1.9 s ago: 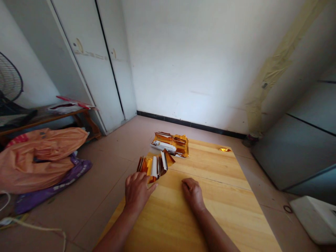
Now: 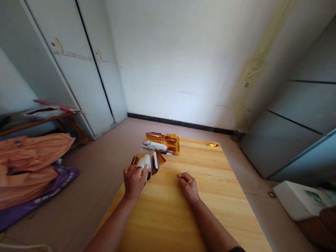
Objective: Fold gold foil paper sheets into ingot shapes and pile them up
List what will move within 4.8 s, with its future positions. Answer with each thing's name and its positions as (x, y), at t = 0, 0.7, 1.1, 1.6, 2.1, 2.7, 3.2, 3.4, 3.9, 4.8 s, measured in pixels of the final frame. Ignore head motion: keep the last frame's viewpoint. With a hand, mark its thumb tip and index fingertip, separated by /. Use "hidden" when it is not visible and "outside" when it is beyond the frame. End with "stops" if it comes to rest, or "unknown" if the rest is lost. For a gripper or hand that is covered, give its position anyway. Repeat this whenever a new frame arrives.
gold foil paper sheet with white back: (144, 163) (184, 185) (184, 190) (191, 184) (193, 192) (188, 196) (184, 207) (185, 206) (185, 195) (181, 193)
left hand: (147, 166)/(143, 176) (179, 190)/(181, 191) (180, 198)/(182, 197) (184, 184)/(195, 178) (181, 196)/(189, 184) (179, 199)/(188, 192) (172, 213)/(185, 211) (178, 219)/(185, 213) (179, 196)/(181, 199) (175, 194)/(177, 182)
right hand: (180, 178)/(178, 178) (190, 186)/(188, 173) (199, 211)/(190, 193) (184, 194)/(182, 193) (189, 199)/(188, 189) (196, 201)/(191, 188) (192, 192)/(189, 187) (193, 193)/(189, 192) (192, 200)/(190, 194) (190, 184)/(190, 187)

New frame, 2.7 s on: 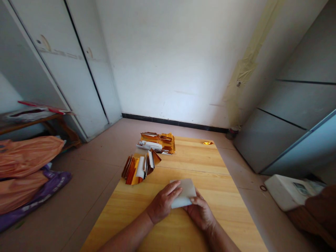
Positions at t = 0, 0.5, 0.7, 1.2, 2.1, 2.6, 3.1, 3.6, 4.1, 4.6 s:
gold foil paper sheet with white back: (183, 193) (180, 203) (181, 203) (180, 192) (177, 191) (177, 190) (178, 190) (179, 190) (180, 189) (179, 185)
left hand: (175, 197)/(184, 189) (168, 211)/(181, 208) (175, 216)/(181, 210) (175, 194)/(177, 196) (171, 191)/(173, 180) (169, 191)/(175, 185) (171, 192)/(176, 186) (172, 192)/(176, 187) (175, 192)/(180, 187) (178, 186)/(179, 185)
right hand: (191, 197)/(186, 185) (188, 189)/(185, 184) (189, 190)/(184, 189) (188, 196)/(186, 191) (185, 181)/(186, 185) (186, 181)/(186, 184) (186, 180)/(186, 184) (186, 180)/(186, 183) (187, 180)/(187, 182) (183, 183)/(184, 186)

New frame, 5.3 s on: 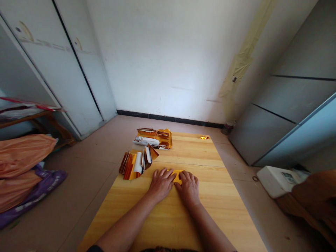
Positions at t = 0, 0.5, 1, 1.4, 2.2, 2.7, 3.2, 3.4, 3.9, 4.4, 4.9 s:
left hand: (171, 182)/(177, 175) (168, 183)/(176, 176) (173, 178)/(175, 175) (171, 172)/(172, 173) (171, 172)/(172, 170) (169, 171)/(174, 169) (175, 174)/(174, 176) (175, 175)/(173, 177) (171, 179)/(174, 178) (171, 179)/(174, 180) (171, 175)/(175, 170)
right hand: (178, 181)/(179, 175) (183, 181)/(179, 176) (183, 183)/(180, 176) (184, 172)/(184, 173) (184, 171)/(183, 170) (184, 170)/(183, 171) (182, 170)/(182, 171) (182, 171)/(180, 172) (179, 175)/(180, 174) (188, 175)/(184, 172) (187, 175)/(184, 173)

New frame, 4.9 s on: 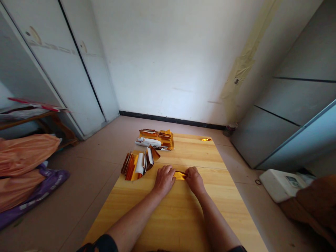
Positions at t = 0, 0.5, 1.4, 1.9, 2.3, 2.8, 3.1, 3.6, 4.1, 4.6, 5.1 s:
left hand: (173, 177)/(176, 171) (173, 177)/(174, 174) (173, 177)/(173, 174) (173, 179)/(174, 181) (171, 186)/(173, 187) (170, 180)/(170, 182) (170, 179)/(170, 182) (170, 180)/(171, 181) (177, 183)/(177, 184) (176, 186)/(175, 187) (173, 188)/(176, 187)
right hand: (189, 177)/(185, 174) (185, 175)/(182, 174) (185, 175)/(182, 176) (186, 177)/(183, 175) (185, 185)/(183, 188) (186, 181)/(187, 184) (186, 180)/(188, 182) (186, 181)/(187, 181) (186, 178)/(184, 178) (181, 182)/(179, 184) (182, 179)/(183, 179)

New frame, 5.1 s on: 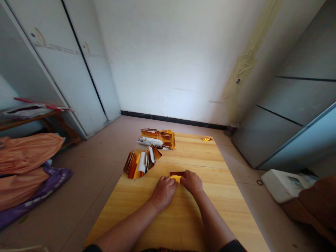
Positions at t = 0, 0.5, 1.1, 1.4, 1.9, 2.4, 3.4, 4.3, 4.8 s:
left hand: (175, 187)/(178, 186) (174, 187)/(178, 186) (175, 187)/(178, 186) (174, 187)/(177, 187) (176, 180)/(178, 181) (175, 181)/(177, 181) (172, 187)/(178, 186) (168, 182)/(175, 179) (174, 193)/(180, 189)
right hand: (184, 178)/(184, 178) (186, 179)/(187, 178) (183, 181)/(187, 179) (190, 182)/(191, 180) (189, 180)/(183, 174) (187, 179)/(186, 178) (186, 180)/(184, 178) (188, 188)/(184, 188) (190, 188)/(184, 186)

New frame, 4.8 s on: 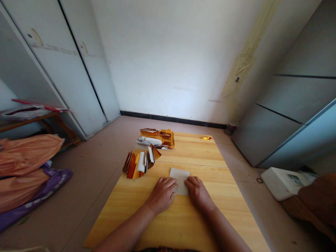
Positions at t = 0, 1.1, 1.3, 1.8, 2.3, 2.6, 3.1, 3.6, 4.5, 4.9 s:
left hand: (173, 192)/(179, 188) (177, 192)/(180, 186) (177, 192)/(181, 186) (177, 192)/(180, 187) (176, 192)/(179, 187) (177, 191)/(179, 187) (176, 192)/(183, 185) (177, 191)/(181, 185) (178, 191)/(182, 184) (180, 192)/(182, 185)
right hand: (189, 187)/(184, 185) (185, 178)/(182, 167) (184, 176)/(181, 171) (181, 181)/(179, 180) (180, 184)/(179, 180) (180, 183)/(179, 180) (190, 187)/(186, 184) (193, 189)/(187, 185) (188, 187)/(183, 182) (187, 191)/(183, 182)

